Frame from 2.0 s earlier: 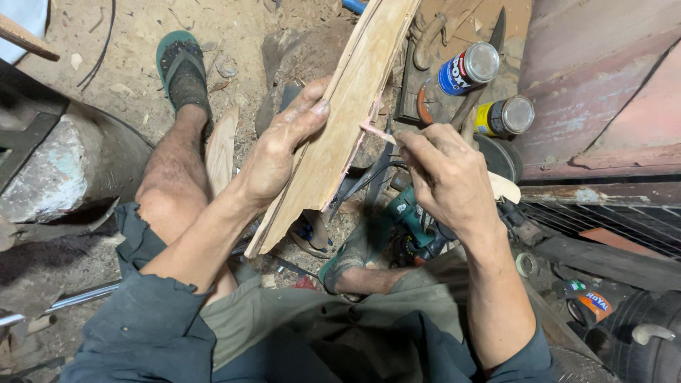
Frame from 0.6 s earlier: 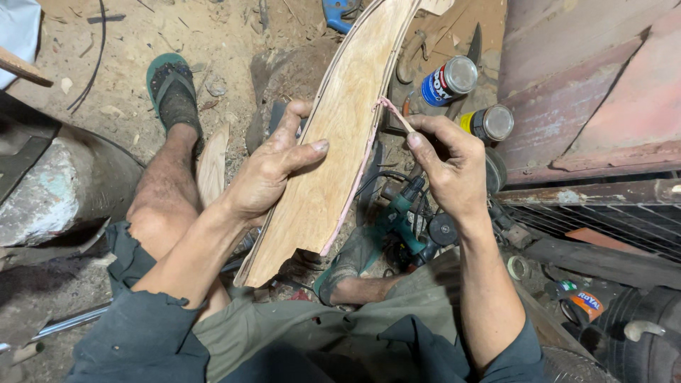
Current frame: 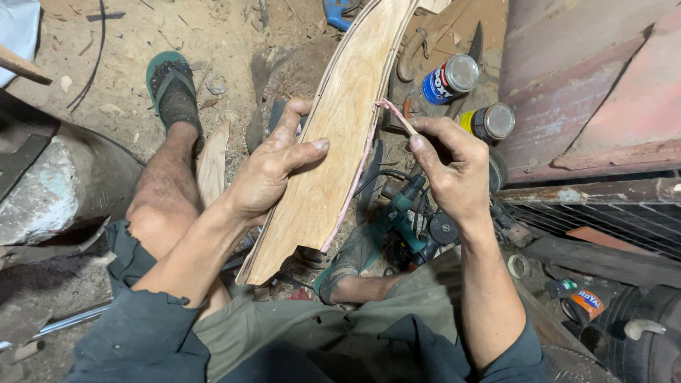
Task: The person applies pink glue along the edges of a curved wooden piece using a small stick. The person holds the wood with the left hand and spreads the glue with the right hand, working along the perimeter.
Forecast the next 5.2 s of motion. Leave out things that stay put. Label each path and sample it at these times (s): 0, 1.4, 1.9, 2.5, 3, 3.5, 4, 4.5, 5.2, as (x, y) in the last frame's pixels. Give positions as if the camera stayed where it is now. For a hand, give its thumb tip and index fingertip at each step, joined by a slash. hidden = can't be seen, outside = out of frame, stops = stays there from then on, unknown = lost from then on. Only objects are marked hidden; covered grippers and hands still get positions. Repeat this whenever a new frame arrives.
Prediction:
small wooden glue stick: (406, 123) (402, 128) (399, 139) (391, 145) (412, 118) (398, 133) (388, 138) (383, 151) (381, 153)
left hand: (323, 144)/(322, 111) (324, 148)/(327, 116) (322, 145)/(323, 114) (321, 143)/(319, 113) (330, 155)/(334, 124) (324, 150)/(325, 120) (329, 157)/(331, 119) (327, 153)/(328, 117) (324, 150)/(322, 118)
right hand: (414, 140)/(411, 125) (411, 143)/(412, 126) (408, 154)/(409, 138) (413, 160)/(400, 141) (410, 130)/(416, 114) (405, 149)/(407, 132) (402, 158)/(400, 136) (398, 167)/(395, 149) (407, 174)/(393, 149)

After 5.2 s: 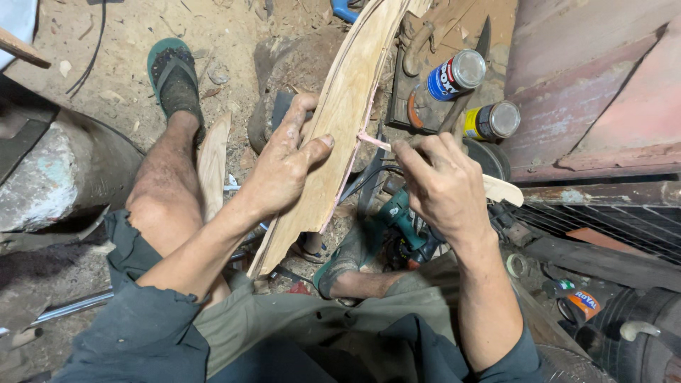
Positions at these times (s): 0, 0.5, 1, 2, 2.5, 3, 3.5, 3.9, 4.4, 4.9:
curved wooden piece: (336, 130) (337, 137) (333, 132) (301, 100) (306, 104) (306, 104) (323, 119) (338, 158) (335, 152) (339, 157)
small wooden glue stick: (386, 147) (403, 128) (393, 146) (358, 191) (349, 168) (343, 176) (411, 125) (400, 124) (403, 126) (397, 125)
left hand: (329, 142)/(328, 109) (327, 137)/(330, 110) (322, 133)/(325, 106) (292, 107)/(287, 81) (299, 114)/(293, 77) (300, 111)/(296, 73) (319, 116)/(312, 79) (347, 142)/(348, 107) (333, 143)/(338, 113) (343, 145)/(345, 115)
right hand: (413, 169)/(399, 143) (410, 141)/(412, 123) (400, 156)/(399, 139) (371, 197)/(364, 182) (364, 181)/(362, 167) (361, 194)/(354, 176) (412, 141)/(415, 126) (401, 135)/(410, 123) (413, 140)/(406, 130) (404, 139)/(396, 138)

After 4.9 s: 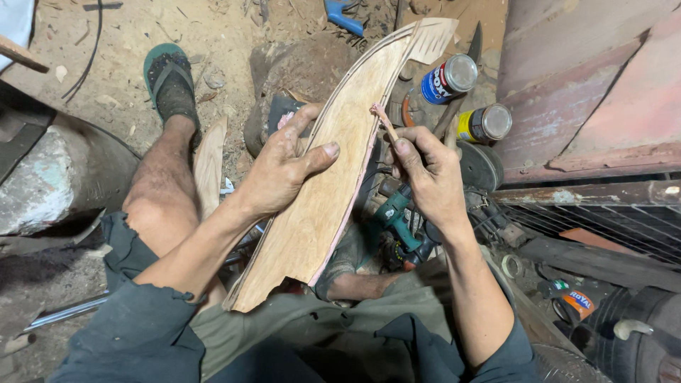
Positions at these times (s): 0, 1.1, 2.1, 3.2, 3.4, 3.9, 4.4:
curved wooden piece: (334, 162) (325, 159) (328, 168) (326, 145) (328, 151) (322, 150) (316, 147)
small wooden glue stick: (390, 130) (389, 138) (395, 133) (402, 129) (393, 117) (370, 169) (374, 155)
left hand: (337, 150)/(339, 120) (327, 147)/(329, 119) (333, 154)/(336, 126) (324, 143)/(320, 103) (327, 151)/(323, 109) (324, 147)/(320, 112) (318, 137)/(310, 97)
right hand: (398, 143)/(390, 142) (404, 156)/(399, 138) (401, 150)/(406, 139) (412, 145)/(413, 133) (402, 134)/(402, 119) (389, 178)/(381, 167) (385, 166)/(387, 153)

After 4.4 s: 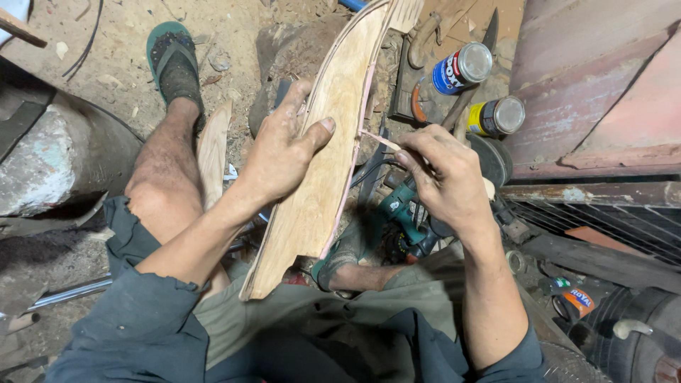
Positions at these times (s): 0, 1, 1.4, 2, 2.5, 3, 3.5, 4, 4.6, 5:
curved wooden piece: (329, 133) (327, 129) (328, 127) (329, 133) (334, 137) (343, 168) (339, 164) (339, 164) (265, 89) (239, 80)
small wooden glue stick: (388, 144) (383, 146) (370, 152) (382, 145) (426, 118) (425, 109) (408, 127) (407, 121) (354, 130) (317, 118)
left hand: (331, 122)/(325, 80) (325, 120)/(319, 82) (324, 125)/(318, 83) (332, 118)/(329, 84) (341, 109)/(331, 80) (357, 139)/(364, 116) (350, 135)/(355, 114) (350, 133)/(358, 114) (267, 59)/(265, 15) (237, 46)/(235, 18)
right hand: (400, 156)/(402, 142) (394, 159)/(396, 148) (381, 164)/(380, 151) (388, 156)/(393, 142) (426, 132)/(427, 118) (424, 119)/(434, 109) (411, 143)/(419, 135) (411, 138)/(417, 130) (358, 139)/(360, 128) (325, 130)/(328, 123)

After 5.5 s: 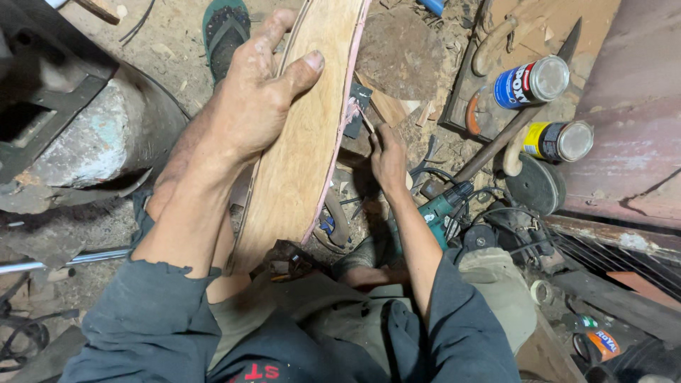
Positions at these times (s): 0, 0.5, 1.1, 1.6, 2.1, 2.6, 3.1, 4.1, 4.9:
curved wooden piece: (312, 94) (313, 97) (336, 123) (368, 172) (373, 177) (368, 178) (333, 115) (301, 116) (308, 115)
small wooden glue stick: (367, 121) (361, 129) (435, 99) (503, 88) (508, 87) (467, 107) (426, 111) (364, 145) (364, 144)
left hand: (320, 60)/(322, 23) (321, 65)/(320, 23) (348, 86)/(351, 53) (384, 141)/(383, 99) (392, 143)/(391, 94) (385, 140)/(392, 102) (332, 76)/(337, 43) (302, 67)/(304, 29) (305, 72)/(307, 29)
right hand: (375, 137)/(377, 131) (371, 141)/(372, 134) (434, 119)/(434, 114) (505, 110)/(519, 102) (509, 115)/(521, 110) (475, 135)/(483, 128) (436, 135)/(444, 128) (375, 152)/(370, 140) (372, 148)/(362, 142)

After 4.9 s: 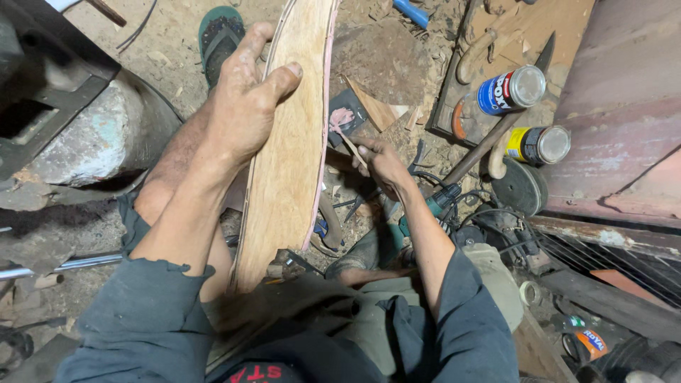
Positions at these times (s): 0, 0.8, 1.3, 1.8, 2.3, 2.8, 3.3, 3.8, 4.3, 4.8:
curved wooden piece: (297, 112) (320, 140) (344, 164) (353, 168) (355, 175) (358, 174) (357, 179) (358, 175) (364, 180) (362, 180)
small wooden glue stick: (351, 147) (426, 62) (458, 57) (470, 62) (503, 57) (481, 82) (487, 77) (480, 82) (509, 63) (502, 74)
left hand: (294, 71)/(294, 32) (328, 96)/(331, 76) (360, 117)/(364, 84) (368, 125)/(371, 92) (374, 131)/(381, 100) (375, 130)/(380, 98) (375, 139)/(381, 106) (376, 134)/(380, 107) (378, 144)/(380, 111) (379, 140)/(388, 109)
right hand: (358, 150)/(349, 145) (437, 91)/(425, 83) (469, 93)/(473, 71) (475, 91)/(483, 72) (506, 85)/(515, 70) (494, 108)/(502, 93) (498, 102)/(505, 88) (493, 107)/(496, 94) (515, 103)/(520, 83) (509, 107)/(515, 95)

